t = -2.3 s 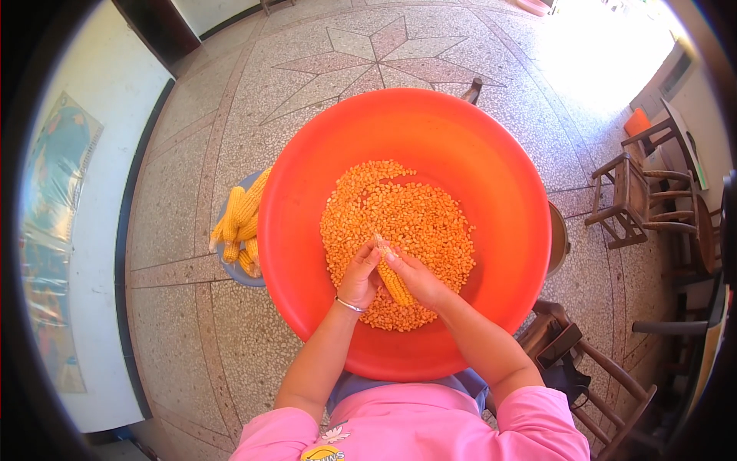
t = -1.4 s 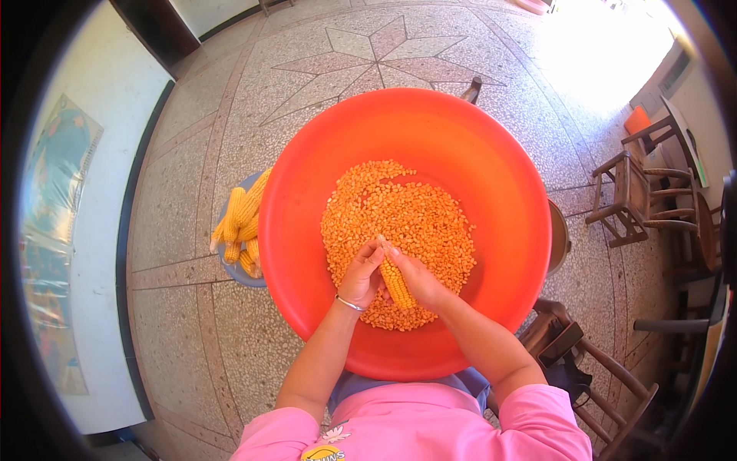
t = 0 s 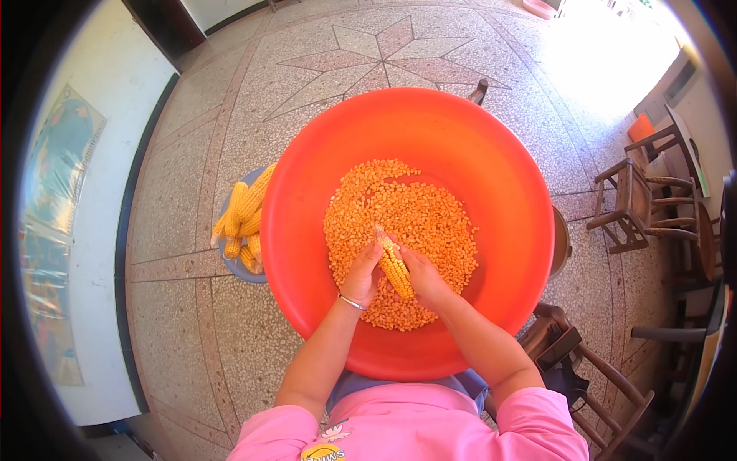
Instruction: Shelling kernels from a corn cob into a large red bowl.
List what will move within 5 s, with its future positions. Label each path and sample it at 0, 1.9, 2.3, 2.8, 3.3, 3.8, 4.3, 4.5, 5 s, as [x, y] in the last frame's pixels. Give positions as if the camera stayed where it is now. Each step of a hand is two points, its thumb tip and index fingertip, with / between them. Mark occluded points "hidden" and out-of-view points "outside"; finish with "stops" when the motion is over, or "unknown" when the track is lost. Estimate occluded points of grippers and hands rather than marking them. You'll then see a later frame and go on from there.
partly shelled yellow corn cob: [395, 265] [387, 259] [373, 253] [380, 257] [376, 255] stops
left hand: [374, 243]/[390, 240] [370, 239]/[392, 240] [352, 234]/[376, 232] [355, 236]/[379, 239] [350, 234]/[373, 236] stops

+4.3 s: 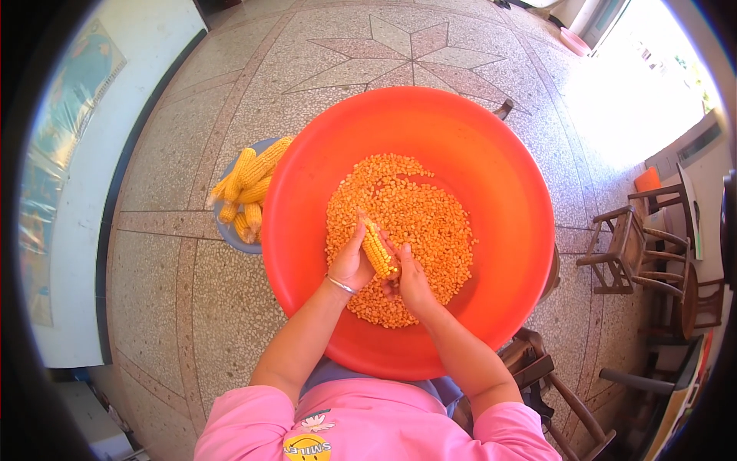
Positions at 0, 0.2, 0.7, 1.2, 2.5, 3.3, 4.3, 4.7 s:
partly shelled yellow corn cob: [378, 247] [373, 246] [373, 245] [380, 250] [393, 258] [394, 261] [398, 267] [398, 268]
left hand: [358, 221]/[377, 229] [358, 220]/[376, 227] [356, 219]/[374, 226] [365, 224]/[384, 233] [381, 233]/[400, 234] [386, 239]/[404, 238] [389, 246]/[406, 240] [391, 246]/[406, 240]

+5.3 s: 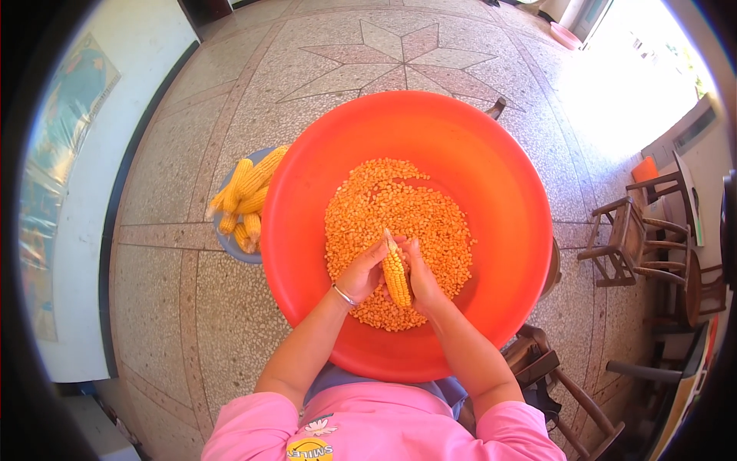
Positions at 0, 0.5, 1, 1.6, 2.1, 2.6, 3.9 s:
partly shelled yellow corn cob: [395, 271] [397, 272] [396, 271] [394, 266] [389, 262] [388, 264] [375, 256]
left hand: [385, 247]/[403, 242] [385, 248]/[402, 241] [381, 244]/[399, 240] [377, 239]/[396, 235] [369, 235]/[385, 229] [374, 238]/[387, 232] [355, 228]/[369, 222]
right hand: [410, 243]/[385, 256] [408, 245]/[388, 248] [408, 243]/[382, 255] [412, 241]/[388, 245] [402, 246]/[382, 254] [400, 247]/[380, 253] [393, 251]/[376, 255]

